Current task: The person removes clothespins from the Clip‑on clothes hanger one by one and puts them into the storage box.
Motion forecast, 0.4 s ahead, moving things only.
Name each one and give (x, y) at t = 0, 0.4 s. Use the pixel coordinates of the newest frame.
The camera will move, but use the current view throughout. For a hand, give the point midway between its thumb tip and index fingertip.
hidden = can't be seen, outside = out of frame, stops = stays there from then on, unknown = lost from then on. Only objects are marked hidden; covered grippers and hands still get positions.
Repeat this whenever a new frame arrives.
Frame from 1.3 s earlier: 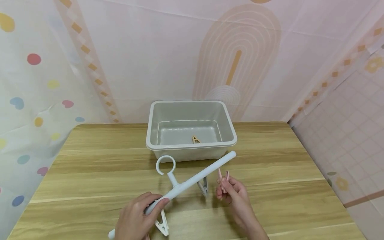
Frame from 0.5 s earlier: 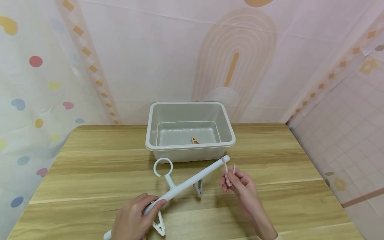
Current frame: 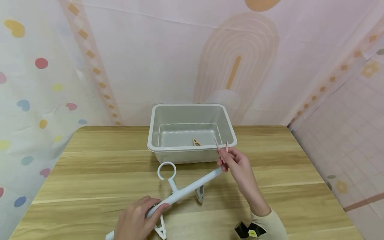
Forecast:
pink clothespin: (222, 151) (217, 137)
right hand: (210, 152) (205, 138)

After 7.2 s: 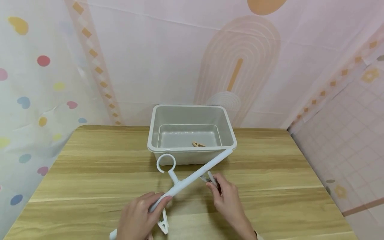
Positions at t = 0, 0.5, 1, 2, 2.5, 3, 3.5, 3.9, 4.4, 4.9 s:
gray clothespin: (211, 181) (206, 181) (209, 186) (209, 183) (218, 180) (213, 185) (215, 184) (217, 176) (215, 171) (211, 163)
right hand: (198, 183) (193, 184) (200, 189) (197, 184) (204, 180) (201, 187) (203, 186) (205, 181) (203, 175) (198, 166)

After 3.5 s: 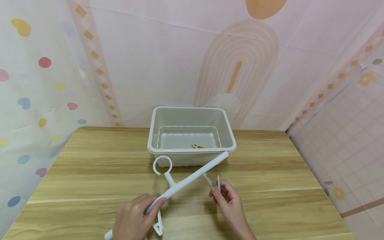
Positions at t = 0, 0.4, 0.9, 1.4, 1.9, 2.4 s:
light blue clip-on hanger: (174, 189) (176, 191) (177, 192) (177, 193) stops
gray clothespin: (215, 185) (217, 177) (215, 172) (210, 164) (210, 156) (208, 151)
right hand: (203, 187) (205, 182) (202, 176) (198, 167) (198, 161) (196, 154)

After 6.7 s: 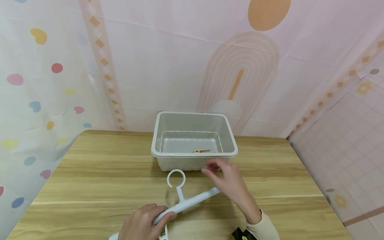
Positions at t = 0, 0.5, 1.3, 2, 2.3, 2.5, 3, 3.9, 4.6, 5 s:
light blue clip-on hanger: (182, 205) (181, 203) (182, 205) (188, 204) (195, 200) (198, 198) (202, 188) (206, 187) (203, 188) (203, 188)
yellow clothespin: hidden hidden hidden hidden hidden (130, 234) (136, 207) (134, 198) (131, 195) (132, 193)
left hand: (165, 211) (163, 210) (163, 211) (164, 207) (153, 196) (139, 189) (128, 192) (130, 200) (126, 197) (126, 194)
right hand: (196, 168) (194, 184) (197, 197) (202, 198) (209, 197) (211, 196) (216, 189) (219, 189) (216, 190) (215, 191)

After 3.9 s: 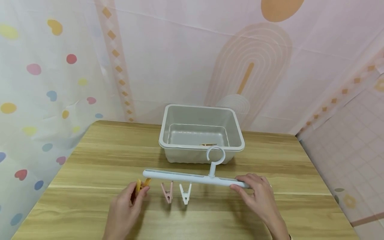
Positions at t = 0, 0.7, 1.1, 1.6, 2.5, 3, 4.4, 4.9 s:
left hand: (138, 188) (135, 185) (134, 182) (137, 185) (144, 182) (142, 182) (138, 184) (143, 186)

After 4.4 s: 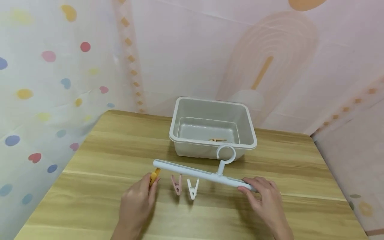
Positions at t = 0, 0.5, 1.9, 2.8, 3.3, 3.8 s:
yellow clothespin: (154, 177) (154, 177) (159, 185) (158, 175) (169, 154) (181, 137)
left hand: (147, 176) (152, 179) (152, 183) (154, 176) (164, 154) (174, 137)

